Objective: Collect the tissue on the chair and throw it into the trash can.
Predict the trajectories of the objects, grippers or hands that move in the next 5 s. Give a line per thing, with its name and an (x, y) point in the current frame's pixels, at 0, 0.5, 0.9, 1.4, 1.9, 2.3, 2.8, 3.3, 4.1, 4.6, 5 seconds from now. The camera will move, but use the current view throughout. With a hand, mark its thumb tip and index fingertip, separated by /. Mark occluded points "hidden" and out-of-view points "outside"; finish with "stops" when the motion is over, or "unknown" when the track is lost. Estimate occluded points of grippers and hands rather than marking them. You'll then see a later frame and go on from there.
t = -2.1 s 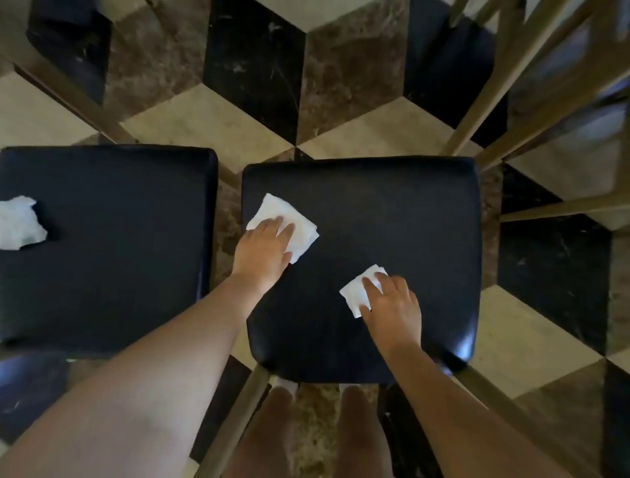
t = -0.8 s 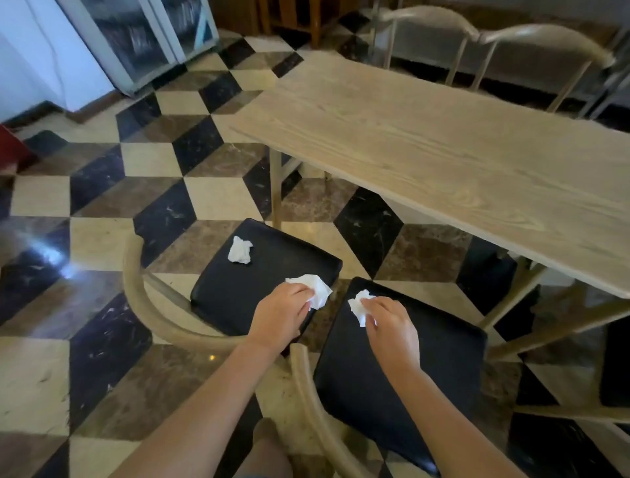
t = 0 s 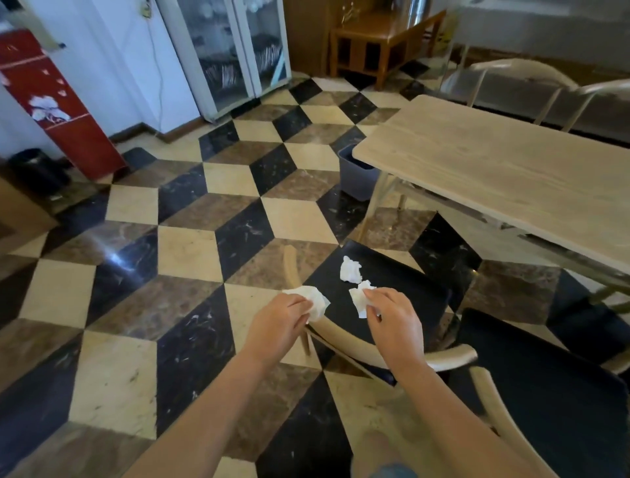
white tissue: (311, 300) (305, 230) (307, 200) (300, 200) (310, 212) (303, 237) (294, 246) (291, 218) (228, 162) (261, 128) (291, 103)
white tissue: (361, 298) (332, 223) (313, 197) (306, 192) (316, 210) hidden hidden hidden hidden hidden hidden
crumpled white tissue: (350, 270) (350, 270) (350, 270) (350, 270) (350, 270) (349, 268) (350, 286) (333, 237) (262, 186) (288, 150) (313, 126)
left hand: (306, 314)/(310, 303) (299, 238)/(304, 235) (305, 204)/(307, 195) (301, 191)/(302, 198) (311, 212)/(311, 206) (296, 236)/(295, 236) (287, 245)/(287, 247) (281, 218)/(280, 219) (219, 163)/(219, 164) (254, 128)/(253, 129) (285, 104)/(283, 105)
right hand: (369, 308)/(367, 290) (338, 229)/(336, 215) (321, 201)/(316, 191) (308, 199)/(305, 191) (314, 216)/(316, 208) (346, 262)/(346, 255) (348, 275)/(346, 275) (330, 218)/(327, 221) (250, 164)/(249, 163) (282, 128)/(281, 127) (310, 103)/(311, 102)

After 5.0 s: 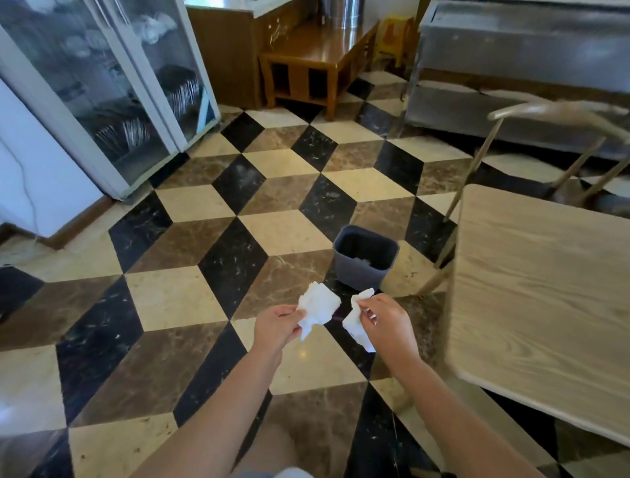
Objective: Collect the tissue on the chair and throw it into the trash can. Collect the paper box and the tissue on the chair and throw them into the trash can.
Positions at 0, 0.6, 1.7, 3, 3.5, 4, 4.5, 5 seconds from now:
white tissue: (317, 306) (329, 207) (360, 236) hidden hidden hidden hidden hidden
crumpled white tissue: (358, 318) (360, 224) (369, 240) hidden hidden hidden hidden hidden
left hand: (305, 310)/(300, 309) (318, 204)/(315, 205) (351, 234)/(349, 235) (353, 80)/(350, 80) (342, 54)/(344, 52) (401, 40)/(401, 40) (462, 29)/(463, 31) (533, 33)/(535, 34)
right hand: (365, 308)/(362, 299) (364, 219)/(363, 217) (372, 240)/(372, 241) (364, 79)/(371, 76) (356, 57)/(363, 58) (408, 45)/(415, 45) (470, 34)/(478, 34) (539, 37)/(547, 39)

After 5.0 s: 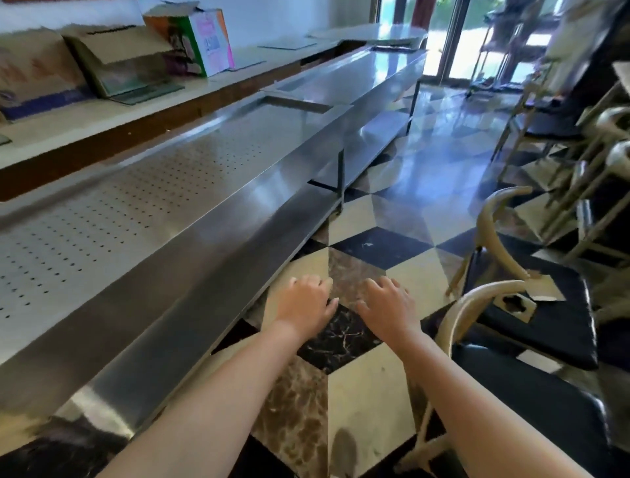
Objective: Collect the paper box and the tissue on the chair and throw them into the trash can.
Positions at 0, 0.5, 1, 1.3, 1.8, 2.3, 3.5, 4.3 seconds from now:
flattened brown paper box: (542, 288) (542, 288) (542, 288) (542, 288) (542, 288) (542, 288) (549, 270) (611, 254)
brown paper box piece with a hole: (515, 305) (515, 305) (515, 305) (515, 305) (515, 305) (515, 305) (538, 282) outside
left hand: (336, 298)/(326, 287) (383, 208)/(377, 202) (443, 171)/(440, 169) (500, 170)/(501, 170) (545, 198)/(548, 200) (552, 243)/(553, 246) (542, 257)/(540, 258) (611, 241)/(614, 242)
right hand: (356, 297)/(363, 286) (396, 213)/(402, 209) (455, 177)/(463, 178) (507, 182)/(520, 182) (561, 224)/(572, 231) (560, 270)/(572, 279) (549, 286)/(549, 284) outside

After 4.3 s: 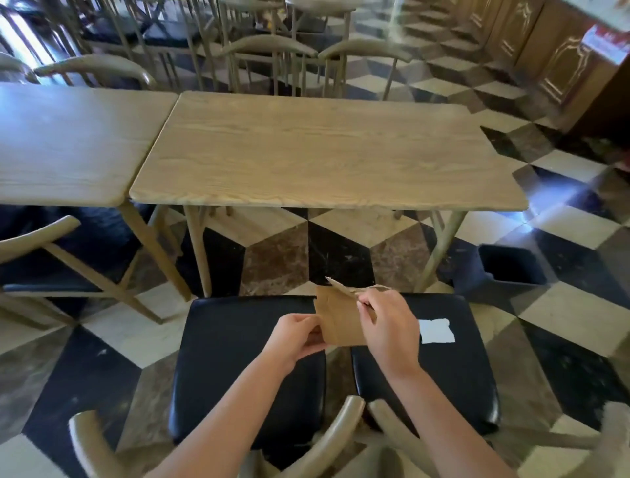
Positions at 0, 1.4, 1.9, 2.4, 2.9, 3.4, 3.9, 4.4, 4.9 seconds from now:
folded white tissue: (436, 331) (436, 331) (433, 327) (430, 327) (535, 327) outside outside outside outside
flattened brown paper box: (340, 317) (438, 319) (406, 335) (414, 330) (494, 330) outside outside outside (616, 235)
brown paper box piece with a hole: (346, 290) (428, 313) (397, 333) (407, 327) (490, 324) outside outside outside (612, 233)
left hand: (321, 318)/(331, 317) (420, 332)/(416, 330) (390, 349)/(390, 347) (400, 343)/(399, 341) (470, 335)/(470, 331) (614, 356)/(612, 351) outside outside (610, 242)/(610, 241)
right hand: (361, 304)/(362, 307) (479, 330)/(478, 318) (434, 334)/(434, 326) (444, 328)/(440, 328) (549, 333)/(551, 331) outside outside outside outside

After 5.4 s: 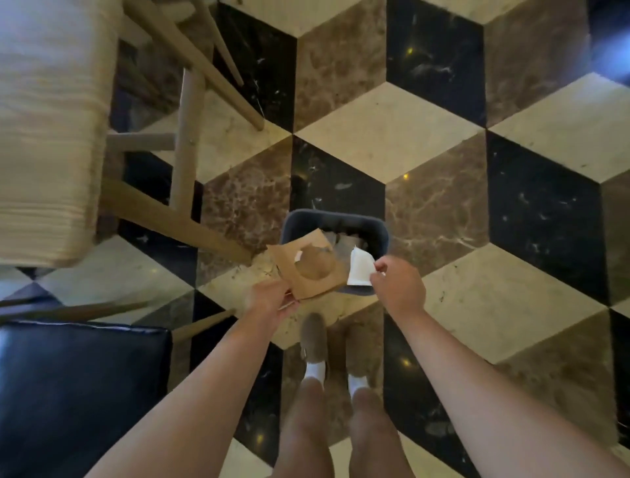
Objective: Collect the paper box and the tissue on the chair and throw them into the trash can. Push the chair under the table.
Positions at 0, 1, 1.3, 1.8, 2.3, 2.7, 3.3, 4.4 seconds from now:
left hand: (292, 283)/(293, 282) (299, 261)/(301, 264) (210, 356)/(204, 351) outside outside outside outside outside
right hand: (377, 271)/(372, 273) (344, 261)/(347, 248) (268, 342)/(276, 310) outside outside outside outside outside

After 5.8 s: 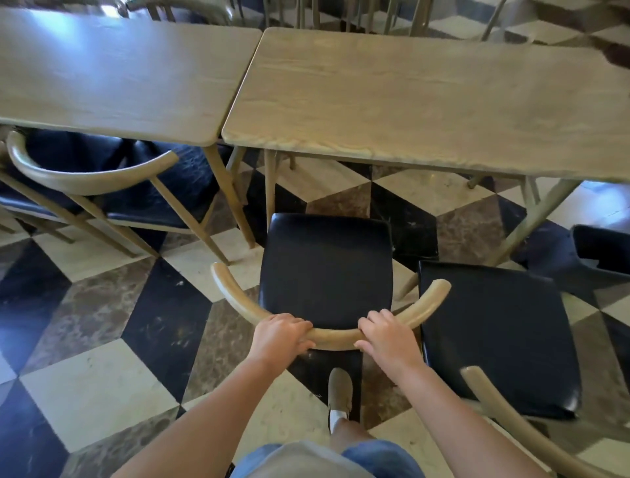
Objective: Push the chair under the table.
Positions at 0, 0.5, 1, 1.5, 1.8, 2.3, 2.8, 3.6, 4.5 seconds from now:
wooden chair with black seat: (327, 274) (327, 231) (326, 207) (329, 203) (330, 192) (337, 202) stops
wooden chair with black seat: (497, 337) (497, 337) (497, 337) (497, 337) (497, 337) (497, 337) (495, 338) (485, 326) (462, 250)
left hand: (316, 337)/(314, 320) (313, 256)/(311, 244) (312, 204)/(310, 198) (319, 195)/(316, 190) (346, 192)/(342, 185) (517, 311)/(497, 297) outside (625, 470)/(603, 462) (556, 290)/(539, 286)
right hand: (350, 339)/(354, 322) (342, 257)/(347, 246) (340, 209)/(348, 201) (347, 195)/(353, 189) (365, 195)/(371, 182) (543, 306)/(540, 289) outside outside (600, 301)/(592, 284)

